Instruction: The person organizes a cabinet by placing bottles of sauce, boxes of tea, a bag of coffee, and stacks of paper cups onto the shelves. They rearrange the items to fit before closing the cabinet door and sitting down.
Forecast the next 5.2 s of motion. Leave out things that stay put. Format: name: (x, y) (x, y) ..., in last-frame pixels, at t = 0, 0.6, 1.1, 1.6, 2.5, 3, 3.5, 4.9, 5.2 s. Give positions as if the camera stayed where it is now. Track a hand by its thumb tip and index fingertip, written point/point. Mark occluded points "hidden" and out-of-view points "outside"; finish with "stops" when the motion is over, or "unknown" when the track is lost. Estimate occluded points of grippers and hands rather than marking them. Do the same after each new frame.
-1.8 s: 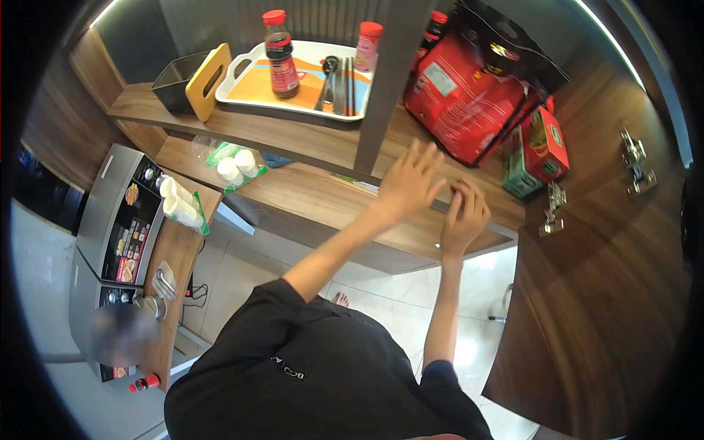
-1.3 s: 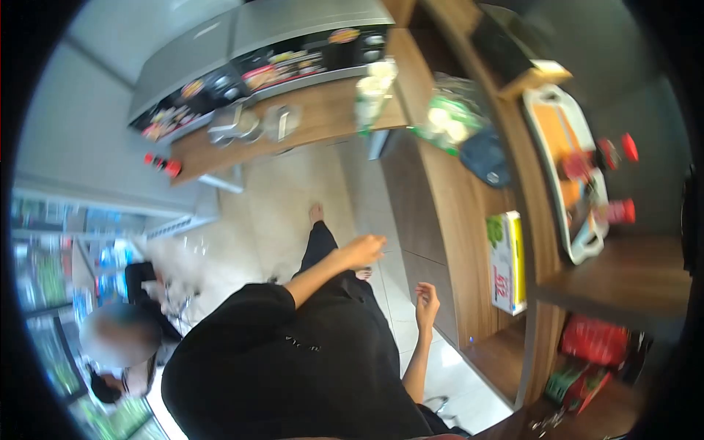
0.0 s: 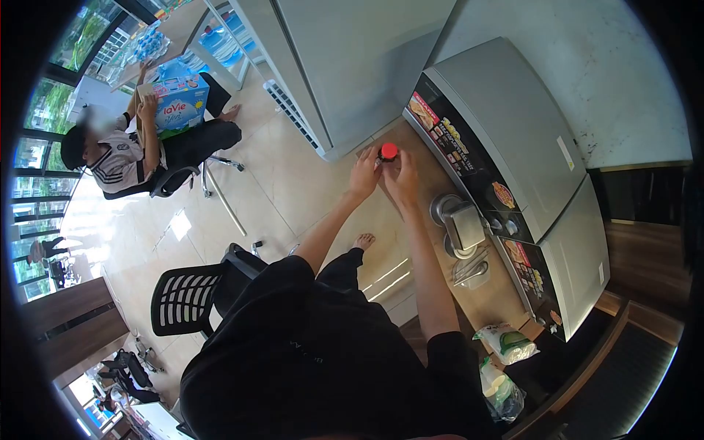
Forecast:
dark sauce bottle with red cap: (388, 156) (413, 271) (414, 435) outside outside outside outside stops
left hand: (382, 163)/(379, 147) (402, 270)/(417, 259) (403, 427)/(419, 435) outside outside outside outside (438, 391)/(452, 378) (494, 385)/(517, 367)
right hand: (387, 159)/(395, 149) (407, 271)/(420, 265) (407, 432)/(415, 439) outside outside outside outside (427, 405)/(437, 403) (486, 403)/(490, 407)

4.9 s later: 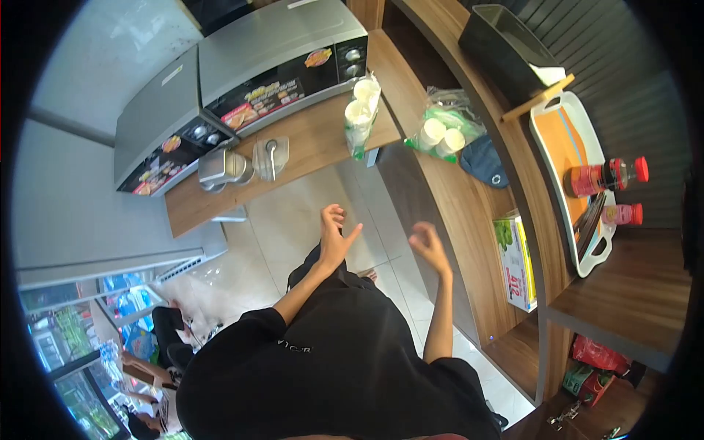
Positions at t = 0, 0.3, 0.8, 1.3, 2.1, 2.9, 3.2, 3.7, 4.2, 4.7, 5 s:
pack of tall paper cup stacks: (361, 113) (361, 113) (363, 114) (380, 163) (512, 386) (590, 380) (597, 365) (602, 337) stops
green and clear bag of short paper cup stacks: (444, 129) (444, 129) (435, 143) (471, 277) (517, 434) outside outside (579, 394) (585, 386) stops
left hand: (361, 226)/(338, 205) (364, 145)/(331, 112) (370, 124)/(362, 102) (386, 185)/(377, 153) (483, 422)/(511, 399) (576, 390)/(617, 378) (586, 359)/(623, 348) (576, 332)/(599, 315) (574, 339)/(589, 339) (565, 336)/(583, 340) (558, 344)/(573, 342)
right hand: (411, 241)/(418, 226) (463, 151)/(480, 144) (454, 156)/(454, 160) (476, 300)/(473, 301) outside outside outside (583, 420)/(583, 417) (557, 397)/(558, 406) (522, 400)/(521, 399) (455, 407)/(454, 402)

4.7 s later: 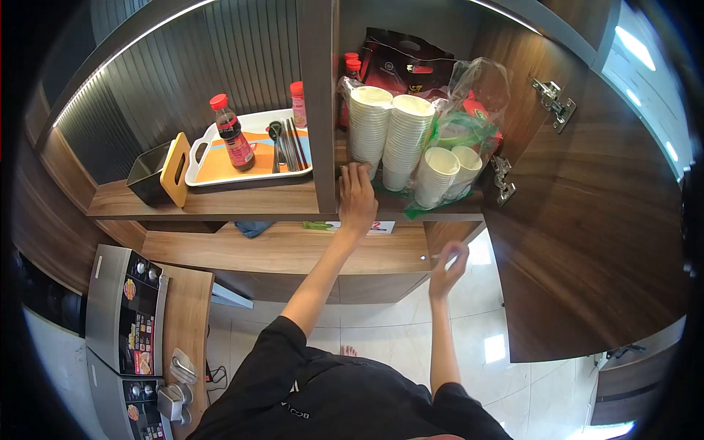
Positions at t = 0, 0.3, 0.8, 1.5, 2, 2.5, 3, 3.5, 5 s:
wooden cabinet door: (592, 236) (592, 236) (591, 246) (589, 246) (593, 245) (593, 241) (589, 249) (594, 246) (463, 203)
left hand: (363, 193)/(369, 169) (374, 200)/(371, 182) (384, 233)/(384, 205) (380, 234)/(383, 207) (381, 235)/(382, 208) (381, 236)/(382, 208) (381, 236)/(382, 207) (382, 236)/(385, 207) (371, 263)/(365, 236)
right hand: (447, 245)/(447, 247) (458, 319)/(452, 319) (532, 356)/(546, 347) (514, 368)/(532, 356) (510, 373)/(523, 352) (494, 372)/(507, 349) (522, 373)/(542, 353) (653, 304)/(676, 292) unknown

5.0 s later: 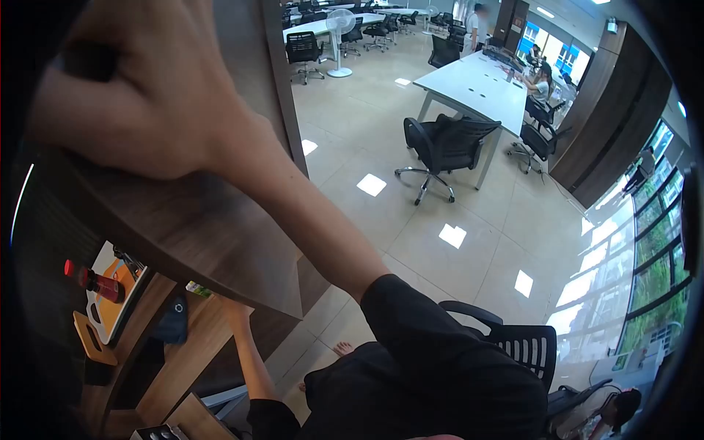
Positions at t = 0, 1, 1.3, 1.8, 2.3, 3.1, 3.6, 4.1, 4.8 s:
wooden cabinet door: (225, 187) (219, 144) (214, 148) (208, 149) (195, 143) (93, 185) (95, 178) (87, 177) (100, 159)
left hand: (241, 282)/(220, 267) (203, 299)/(164, 299) (204, 303)/(172, 319) (75, 287)/(44, 291) (56, 126)/(58, 87) (90, 102)/(69, 96) (99, 114)/(72, 109) (91, 113)/(66, 110) (89, 98)/(71, 95)

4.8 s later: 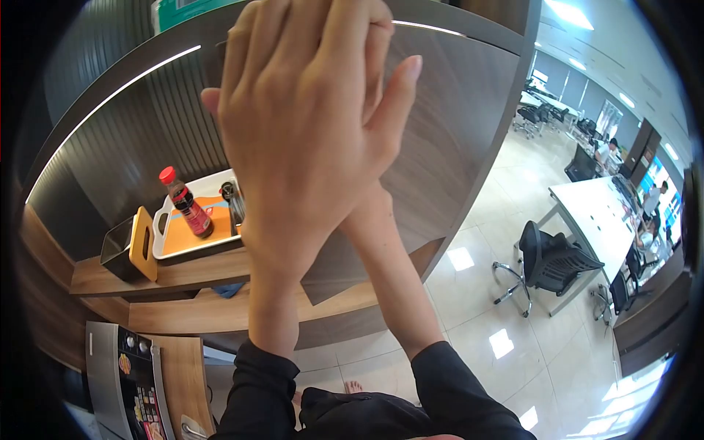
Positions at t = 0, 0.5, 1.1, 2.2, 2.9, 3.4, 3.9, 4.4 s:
wooden cabinet door: (391, 159) (408, 145) (406, 139) (350, 154) (393, 156) (435, 158) (435, 162) (370, 169)
left hand: (400, 60)/(388, 29) (380, 53)/(388, 31) (369, 52)/(368, 31) (323, 60)/(288, 18) (381, 59)/(361, 4) (383, 149)/(379, 110) (385, 153)/(382, 114) (356, 172)/(346, 136)
right hand: (258, 120)/(275, 74) (240, 110)/(251, 67) (225, 93)/(236, 56) (281, 106)/(286, 84) (393, 355)/(391, 355) (408, 407)/(408, 405) (407, 396)/(408, 394) (409, 393)/(408, 392)

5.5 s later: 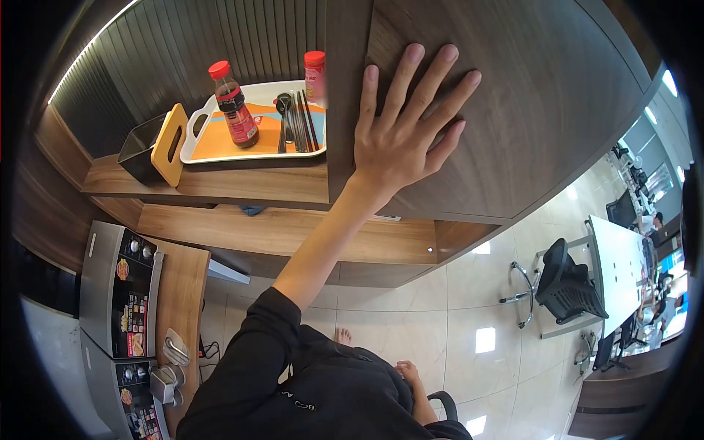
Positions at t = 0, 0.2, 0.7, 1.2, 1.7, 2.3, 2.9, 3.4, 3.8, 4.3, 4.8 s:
wooden cabinet door: (484, 115) (485, 108) (492, 97) (491, 106) (495, 103) (496, 94) (492, 87) (494, 84) (498, 88) (483, 90) (483, 90)
left hand: (455, 120)/(475, 80) (455, 120)/(473, 79) (454, 117)/(473, 75) (462, 126)/(477, 84) (463, 137)/(483, 94) (459, 129)/(475, 87) (445, 144)/(455, 108) (436, 147)/(445, 113) (436, 147)/(445, 113) (337, 283)/(324, 262) (281, 382)/(277, 375)
right hand: (397, 366)/(397, 362) (397, 365)/(397, 361) (397, 365)/(397, 361) (398, 368)/(398, 365) (395, 374)/(395, 371) (405, 350)/(405, 346) (460, 150)/(478, 117) (455, 145)/(464, 117) (455, 144)/(462, 117) (458, 257)/(463, 249) (401, 417)/(401, 414)

